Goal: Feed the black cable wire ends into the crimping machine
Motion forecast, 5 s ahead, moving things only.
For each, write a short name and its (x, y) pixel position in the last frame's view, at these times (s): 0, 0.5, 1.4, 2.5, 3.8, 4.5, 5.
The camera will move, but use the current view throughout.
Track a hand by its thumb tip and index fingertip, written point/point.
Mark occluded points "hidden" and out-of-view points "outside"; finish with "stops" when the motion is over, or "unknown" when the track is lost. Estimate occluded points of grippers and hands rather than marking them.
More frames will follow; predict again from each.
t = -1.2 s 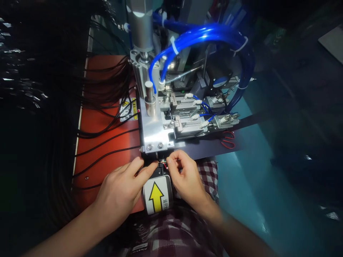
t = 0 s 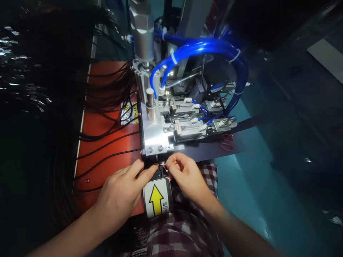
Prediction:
black cable with stripped wire ends: (160, 164) (161, 164) (166, 190) (165, 191) (165, 187) (163, 186) (161, 179)
left hand: (143, 176)/(155, 166) (144, 177)/(155, 166) (170, 188)/(165, 196) (167, 188)/(163, 196) (167, 187)/(162, 194) (166, 187)/(161, 197) (158, 181)/(161, 180)
right hand: (167, 163)/(168, 167) (167, 162)/(168, 166) (170, 193)/(171, 199) (169, 190)/(170, 193) (168, 187)/(169, 193) (167, 187)/(166, 188) (171, 172)/(173, 179)

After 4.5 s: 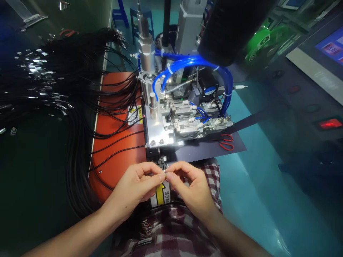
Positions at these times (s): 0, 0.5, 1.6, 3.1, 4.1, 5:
black cable with stripped wire ends: (165, 173) (163, 169) (164, 159) stops
left hand: (167, 174)/(163, 182) (160, 170)/(163, 169) (152, 168)/(163, 158) (150, 167)/(163, 158) (151, 166)/(160, 160) (150, 166)/(160, 160)
right hand: (168, 174)/(167, 176) (172, 163)/(173, 169) (168, 155)/(170, 161) (168, 154)/(170, 160) (166, 155)/(167, 158) (171, 159)/(172, 164)

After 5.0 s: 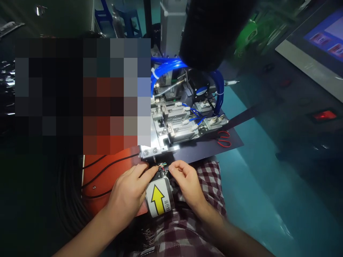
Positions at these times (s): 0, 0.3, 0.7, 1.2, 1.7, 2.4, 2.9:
black cable with stripped wire ends: (160, 167) (160, 167) (161, 166) (160, 167) (161, 166) (159, 167) (134, 178)
left hand: (147, 177)/(157, 169) (147, 177)/(157, 169) (146, 177)/(157, 169) (147, 176)/(157, 169) (146, 181)/(157, 168) (147, 180)/(157, 170) (133, 203)/(129, 179)
right hand: (168, 167)/(169, 172) (167, 168)/(167, 175) (168, 160)/(167, 169) (165, 160)/(168, 168) (167, 159)/(168, 169) (164, 161)/(165, 168) (163, 162)/(165, 169)

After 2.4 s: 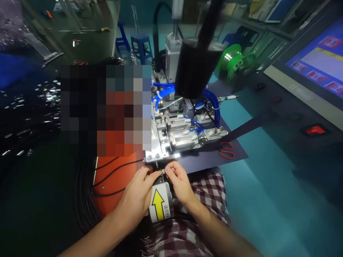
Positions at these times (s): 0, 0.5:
black cable with stripped wire ends: (162, 171) (139, 179)
left hand: (150, 182)/(160, 174) (136, 203)/(135, 180)

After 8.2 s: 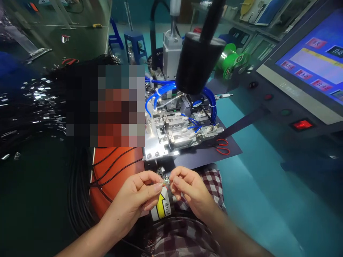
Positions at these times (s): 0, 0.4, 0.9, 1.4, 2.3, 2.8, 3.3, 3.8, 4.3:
black cable with stripped wire ends: (163, 186) (164, 188) (165, 188) (165, 187) (167, 196) (163, 185) stops
left hand: (164, 183)/(164, 189) (166, 186)/(165, 190) (166, 186)/(165, 189) (167, 186)/(165, 190) (171, 196)/(164, 198) (165, 182)/(161, 188) stops
right hand: (172, 177)/(172, 182) (169, 183)/(171, 185) (167, 188)/(169, 187) (167, 186)/(169, 187) (170, 193)/(170, 197) (166, 184)/(168, 189) (163, 185)/(165, 185) (162, 182)/(165, 185) (165, 183)/(168, 187)

